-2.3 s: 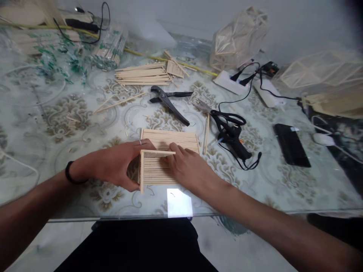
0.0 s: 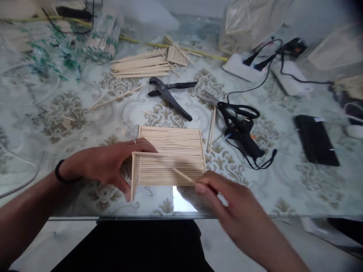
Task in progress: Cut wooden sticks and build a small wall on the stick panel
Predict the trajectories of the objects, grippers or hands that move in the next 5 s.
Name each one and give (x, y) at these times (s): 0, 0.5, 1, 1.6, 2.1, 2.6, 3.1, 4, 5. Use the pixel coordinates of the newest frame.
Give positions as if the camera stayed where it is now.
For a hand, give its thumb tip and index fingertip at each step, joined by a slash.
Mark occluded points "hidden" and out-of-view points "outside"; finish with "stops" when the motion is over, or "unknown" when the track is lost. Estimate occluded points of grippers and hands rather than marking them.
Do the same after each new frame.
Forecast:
short wooden stick: (186, 177) (171, 90) (161, 69) (153, 54) (147, 43) (142, 7) hidden hidden hidden
black cutting pliers: (168, 92) (168, 92) (168, 92) (168, 92) (174, 95) outside (205, 62) (205, 101) (207, 66)
left hand: (132, 190)/(158, 156) (181, 107)/(198, 94) (161, 68)/(135, 104) (104, 15)/(107, 55) (144, 42)/(146, 72) unknown
right hand: (197, 184)/(200, 197) (182, 89)/(196, 110) (174, 45)/(186, 93) (212, 56)/(209, 52) (169, 110)/(174, 89) (192, 60)/(197, 41) (200, 69)/outside (201, 52)/(211, 6) (206, 45)/(206, 72)

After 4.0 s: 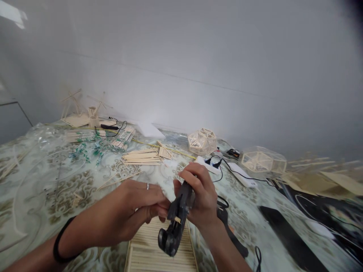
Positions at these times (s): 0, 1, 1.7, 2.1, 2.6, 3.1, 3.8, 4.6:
short wooden stick: hidden hidden (169, 201) (177, 224) (153, 244) hidden hidden hidden
black cutting pliers: (179, 212) (181, 187) (168, 185) stops
left hand: (157, 205)/(157, 225) (166, 190)/(165, 209) (169, 200)/(162, 216) (170, 221)/(172, 237) (131, 218)/(138, 233) (131, 233)/(144, 243) (134, 233)/(150, 237) (135, 233)/(148, 242)
right hand: (177, 182)/(177, 177) (179, 180)/(181, 189) (162, 190)/(170, 179) (182, 227)/(178, 224) (176, 261)/(172, 270) (164, 259)/(160, 263) (159, 256)/(159, 254) (157, 254)/(160, 262)

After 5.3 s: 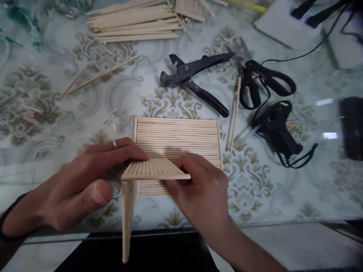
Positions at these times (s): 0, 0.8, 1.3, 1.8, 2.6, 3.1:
left hand: (109, 194)/(153, 161) (115, 267)/(151, 154) (141, 214)/(154, 162) (141, 212)/(152, 165) (134, 187)/(152, 168) (132, 187)/(151, 166)
right hand: (168, 165)/(174, 178) (177, 166)/(171, 164) (181, 181)/(173, 171) (185, 178)/(176, 171) (172, 163)/(177, 180) (178, 165)/(173, 171)

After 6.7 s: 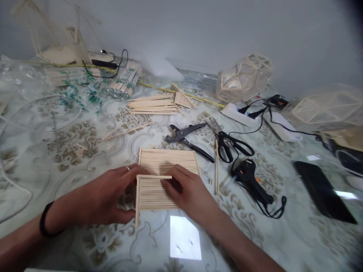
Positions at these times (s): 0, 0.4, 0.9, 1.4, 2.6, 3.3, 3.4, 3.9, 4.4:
black hot glue gun: (250, 178) (250, 178) (250, 178) (250, 178) (308, 203) (167, 202) (166, 201) (165, 206) (166, 205)
left hand: (134, 209)/(151, 181) (137, 213)/(155, 180) (140, 212)/(156, 180) (135, 209)/(157, 182) (136, 207)/(153, 178) (137, 210)/(154, 181) (137, 211)/(154, 180) (136, 208)/(153, 179) (138, 205)/(155, 179)
right hand: (166, 180)/(165, 184) (171, 185)/(169, 188) (167, 185)/(162, 187) (168, 195)/(166, 199) (261, 200)/(260, 199) (168, 198)/(167, 196) (168, 197)/(165, 195) stops

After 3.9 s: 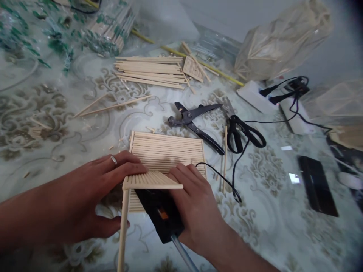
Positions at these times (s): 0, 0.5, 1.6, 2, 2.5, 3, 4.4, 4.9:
black hot glue gun: (161, 212) (163, 212) (174, 213) (180, 213) (185, 214) (190, 217) (199, 213) (198, 211)
left hand: (122, 210)/(147, 177) (125, 209)/(150, 177) (124, 212)/(148, 176) (125, 211)/(150, 175) (126, 213)/(150, 172) (126, 212)/(150, 173) (130, 216)/(150, 173) (130, 216)/(150, 172)
right hand: (164, 198)/(161, 197) (165, 197)/(161, 196) (171, 194)/(171, 201) (174, 192)/(176, 202) (176, 192)/(177, 200) (179, 197)/(179, 204) (187, 195)/(185, 201) (185, 195)/(183, 203)

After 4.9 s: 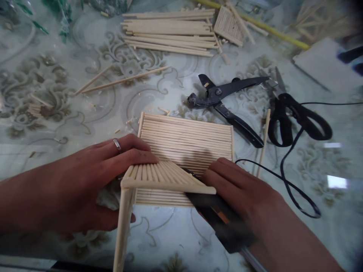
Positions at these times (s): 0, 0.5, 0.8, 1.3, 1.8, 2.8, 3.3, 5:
black hot glue gun: (221, 216) (309, 177) (284, 180) stops
left hand: (134, 211)/(160, 163) (130, 211)/(160, 173) (127, 213)/(161, 173) (128, 202)/(156, 170) (124, 196)/(157, 168) (127, 204)/(160, 169) (125, 200)/(160, 170) (133, 204)/(162, 168)
right hand: (204, 193)/(201, 203) (276, 179)/(299, 178) (318, 199)/(311, 182) (182, 190)/(176, 192) (174, 180)/(170, 173) (170, 172)/(176, 177) (166, 170)/(180, 183) (143, 200)/(142, 171)

